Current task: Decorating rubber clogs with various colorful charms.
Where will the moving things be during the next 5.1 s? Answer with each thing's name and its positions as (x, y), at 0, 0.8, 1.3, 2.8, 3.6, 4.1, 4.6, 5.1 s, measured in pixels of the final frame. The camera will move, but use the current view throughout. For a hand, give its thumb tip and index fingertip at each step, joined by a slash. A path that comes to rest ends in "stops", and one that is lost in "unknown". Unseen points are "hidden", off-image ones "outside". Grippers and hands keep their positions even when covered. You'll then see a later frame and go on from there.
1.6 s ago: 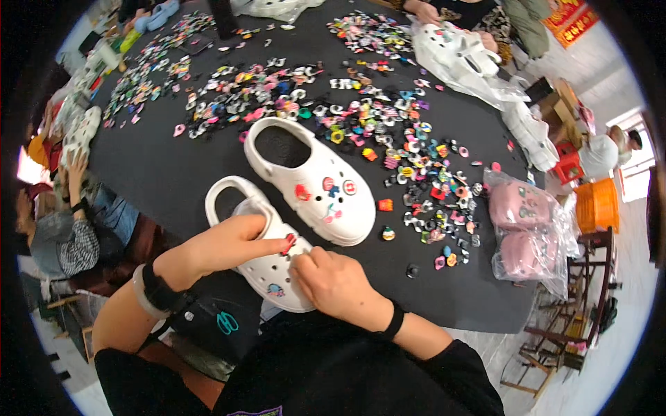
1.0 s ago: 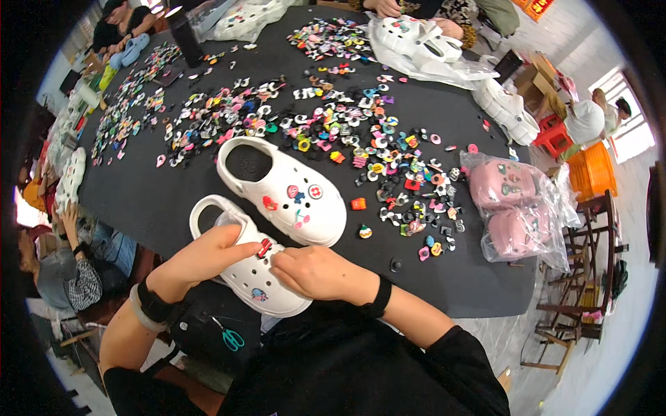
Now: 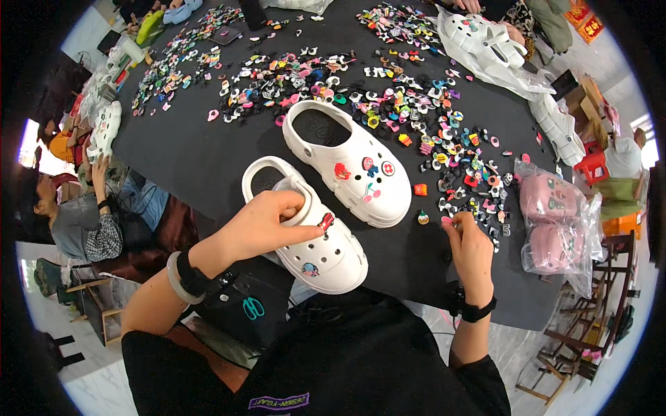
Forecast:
white clog with plastic stuffing: (310, 231) (302, 219) (303, 222) (302, 233) (305, 237) (265, 217) (270, 224) (270, 224)
white clog with dark insole: (349, 165) (349, 165) (349, 165) (349, 165) (349, 165) (349, 165) (349, 165) (331, 199)
pink and blue character charm: (369, 166) (369, 166) (369, 166) (369, 166) (369, 166) (369, 166) (369, 166) (334, 216)
left hand: (316, 236)/(306, 226) (296, 249)/(289, 236) (302, 262)/(297, 252) (304, 260)/(314, 246) (305, 237)/(305, 220) (255, 214)/(256, 200) (326, 167)/(326, 131) (307, 219)/(285, 203)
right hand: (449, 225)/(456, 225) (305, 281)/(305, 264) (308, 282)/(307, 267) (325, 288)/(327, 276) (340, 296)/(347, 238) (304, 280)/(296, 238) (368, 259)/(367, 245) (393, 277)/(392, 269)

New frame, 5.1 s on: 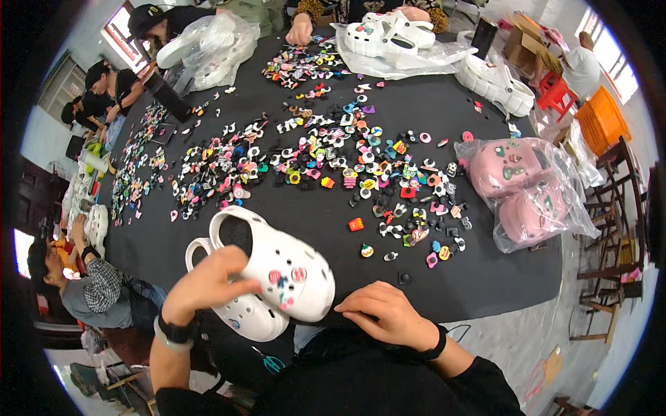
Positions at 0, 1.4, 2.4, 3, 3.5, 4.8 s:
red charm: hidden (266, 286) (263, 293) (377, 231) stops
left hand: (260, 287)/(240, 278) (283, 266)/(260, 276) (270, 271)/(257, 279) (268, 275)/(258, 273) stops
right hand: (348, 315)/(342, 309) (277, 299)/(283, 279) (271, 300)/(282, 293) (375, 240)/(390, 234) (420, 205)/(415, 188) (419, 195)/(423, 193)

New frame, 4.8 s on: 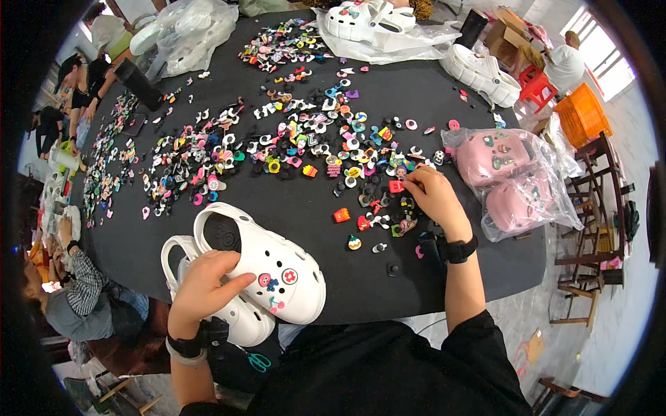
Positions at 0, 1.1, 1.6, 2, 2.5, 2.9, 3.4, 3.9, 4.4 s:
yellow and red fries charm: (310, 171) (314, 175) (315, 241) (285, 255) (268, 252) (273, 255) (275, 255) (268, 257) (268, 253)
left hand: (252, 280)/(234, 273) (173, 280)/(173, 266) (209, 302)/(201, 286) (247, 270)/(240, 252) (267, 275)/(273, 257) (273, 247)/(267, 252) (271, 249)/(269, 252) (266, 253)/(266, 252) (191, 236)/(189, 243)
right hand: (405, 183)/(409, 181) (315, 178)/(316, 165) (322, 240)/(316, 232) (292, 255)/(288, 246) (272, 248)/(272, 244) (270, 251)/(269, 243) (285, 257)/(274, 245) (333, 227)/(329, 210) (344, 210)/(342, 204)

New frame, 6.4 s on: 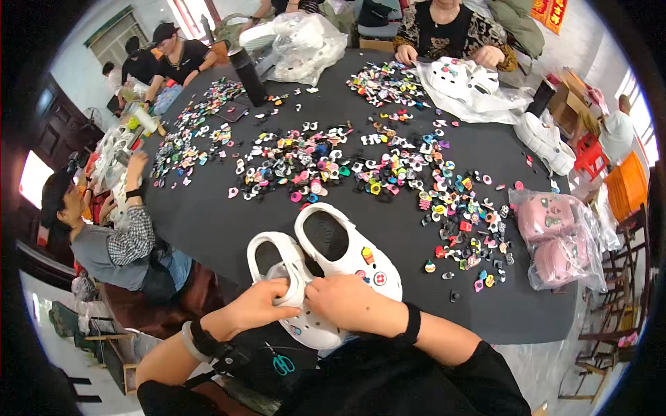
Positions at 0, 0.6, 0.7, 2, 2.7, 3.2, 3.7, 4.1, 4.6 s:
white clog with plastic stuffing: (295, 293) (300, 304) (299, 305) (301, 308) (298, 302) (299, 300) stops
orange-red snack charm: hidden hidden hidden hidden (311, 310) (310, 320) (313, 317) (318, 321) (321, 322)
left hand: (300, 315)/(299, 302) (311, 335)/(307, 319) (310, 336)/(305, 321) (298, 332)/(297, 319) (302, 328)/(303, 315) (306, 327)/(306, 315) (314, 323)/(314, 312) (316, 325)/(314, 313) (308, 315)/(307, 316)
right hand: (319, 305)/(318, 298) (325, 332)/(327, 324) (324, 332)/(326, 326) (395, 247)/(385, 227) (322, 319)/(323, 310) (326, 329)/(319, 318) (326, 324)/(319, 313) (327, 327)/(318, 316) (330, 325)/(323, 314)

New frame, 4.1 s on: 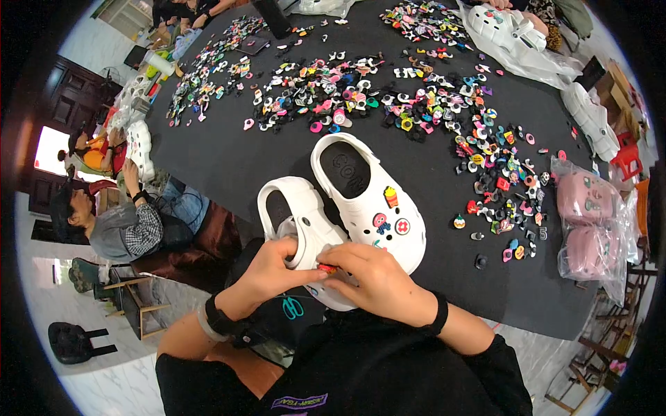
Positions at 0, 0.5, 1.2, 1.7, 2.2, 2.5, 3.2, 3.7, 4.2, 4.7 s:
white clog with plastic stuffing: (309, 241) (314, 243) (303, 247) (297, 245) (298, 244) (296, 245) (307, 248) (313, 251) (320, 248) (305, 209)
orange-red snack charm: (326, 268) (327, 270) (313, 287) (312, 285) (312, 283) (311, 282) (313, 275) (314, 261) (324, 246) (309, 200)
left hand: (323, 273)/(323, 259) (315, 261)/(316, 261) (314, 296)/(312, 277) (307, 288)/(305, 278) (313, 285)/(306, 272) (313, 295)/(306, 279) (319, 285)/(314, 269) (320, 266)/(310, 257) (318, 252)/(309, 242) (302, 181)/(304, 193)
right hand: (335, 276)/(325, 264) (338, 275)/(331, 261) (330, 292)/(318, 280) (325, 292)/(312, 273) (320, 290)/(320, 275) (320, 292)/(320, 280) (351, 306)/(341, 291) (392, 298)/(387, 286) (421, 289)/(419, 279) (433, 277)/(431, 270)

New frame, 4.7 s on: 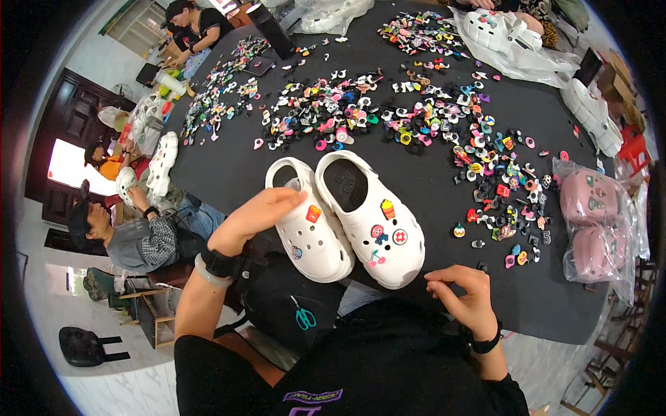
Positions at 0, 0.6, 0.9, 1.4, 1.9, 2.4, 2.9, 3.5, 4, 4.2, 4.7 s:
pink and blue character charm: (379, 234) (379, 234) (379, 234) (379, 234) (379, 234) (381, 236) (431, 218) hidden hidden hidden hidden
left hand: (306, 196)/(310, 207) (300, 226)/(308, 216) (310, 224)/(312, 215) (343, 222)/(341, 198) (359, 238)/(365, 225) (366, 237)/(369, 230) (364, 240)/(379, 228) (373, 230)/(377, 225) (380, 214)/(375, 224) (374, 229)/(380, 225) (364, 230)/(378, 221)
right hand: (431, 284)/(430, 278) (436, 257)/(423, 258) (433, 253)/(419, 258) (428, 257)/(419, 249) (384, 262)/(399, 248) (371, 240)/(394, 230) (439, 212)/(419, 219) (473, 187)/(471, 186) (421, 228)/(438, 204) (383, 247)/(413, 226) (389, 235)/(401, 233)

